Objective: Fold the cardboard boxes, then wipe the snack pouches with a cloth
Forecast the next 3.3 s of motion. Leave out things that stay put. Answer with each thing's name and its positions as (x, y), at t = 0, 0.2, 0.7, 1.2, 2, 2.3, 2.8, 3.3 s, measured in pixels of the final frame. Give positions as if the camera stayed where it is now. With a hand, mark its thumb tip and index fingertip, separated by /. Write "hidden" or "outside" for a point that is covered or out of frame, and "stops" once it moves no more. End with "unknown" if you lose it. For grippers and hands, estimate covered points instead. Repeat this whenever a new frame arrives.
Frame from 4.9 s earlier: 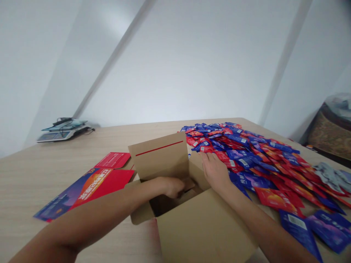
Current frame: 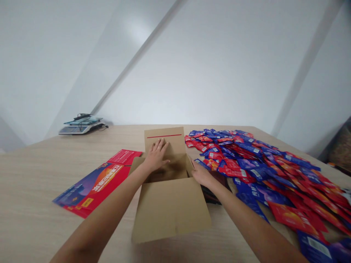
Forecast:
red printed cardboard box: (168, 183) (169, 180) (167, 178) (170, 160) (165, 140) (164, 135) (163, 132) (165, 129)
left hand: (170, 161)/(169, 145) (166, 162)/(168, 153) (171, 159)/(171, 151) (163, 172)/(165, 166) (164, 148)/(164, 147) (156, 140)/(157, 139) (161, 141)/(161, 134) (165, 145)/(166, 139)
right hand: (193, 171)/(189, 160) (194, 171)/(191, 160) (192, 166)/(193, 158) (204, 160)/(201, 155) (196, 178)/(191, 177) stops

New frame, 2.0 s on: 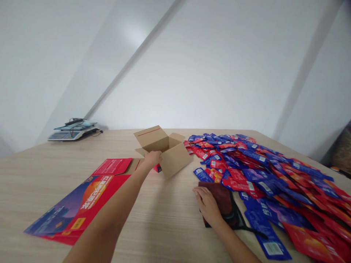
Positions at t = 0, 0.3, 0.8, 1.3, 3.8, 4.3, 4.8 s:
red printed cardboard box: (162, 151) (161, 146) (160, 141) (162, 137) (166, 139) stops
red printed cardboard box: (85, 199) (85, 199) (85, 199) (85, 199) (138, 209) (182, 205) (187, 196)
dark maroon cloth: (223, 203) (223, 203) (223, 203) (223, 203) (247, 206) (271, 247) (271, 247)
left hand: (162, 157)/(161, 155) (152, 149)/(154, 146) (159, 149)/(158, 141) (163, 153)/(164, 146) (169, 166)/(164, 178) (151, 147)/(162, 162) (167, 171)/(166, 187)
right hand: (199, 193)/(192, 192) (198, 193)/(192, 192) (197, 194)/(191, 193) (196, 193)/(191, 194) (219, 193)/(212, 188) (198, 198)/(194, 186) (211, 194)/(202, 192)

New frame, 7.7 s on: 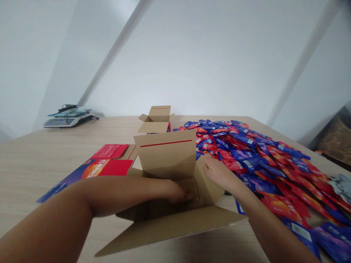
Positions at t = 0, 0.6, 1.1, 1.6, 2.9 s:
red printed cardboard box: (170, 194) (171, 185) (168, 182) (161, 169) (151, 141)
left hand: (178, 206)/(186, 203) (176, 192)/(183, 186) (168, 207)/(168, 179) (163, 185)/(159, 173) (153, 150)/(152, 142)
right hand: (206, 164)/(204, 162) (206, 161)/(203, 159) (200, 155)/(196, 156) (183, 162)/(183, 156) (181, 173)/(178, 166)

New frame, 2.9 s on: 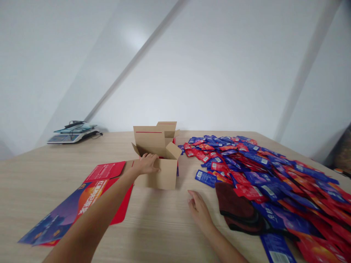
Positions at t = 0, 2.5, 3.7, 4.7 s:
red printed cardboard box: (157, 161) (177, 207) (181, 210) (180, 216)
left hand: (159, 171)/(158, 161) (175, 209)/(175, 205) (177, 207)/(180, 202) (182, 178)/(179, 176)
right hand: (191, 201)/(188, 191) (207, 190)/(204, 176) (213, 195)/(208, 183) (211, 192)/(207, 181)

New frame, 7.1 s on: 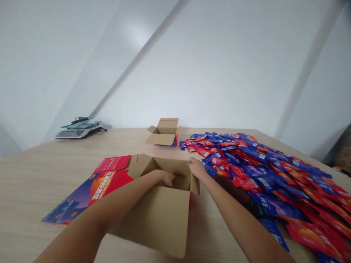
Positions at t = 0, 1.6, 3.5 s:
red printed cardboard box: (165, 190) (162, 155) (163, 145)
right hand: (190, 165)/(188, 164) (174, 139)/(174, 141) (188, 215)/(181, 205)

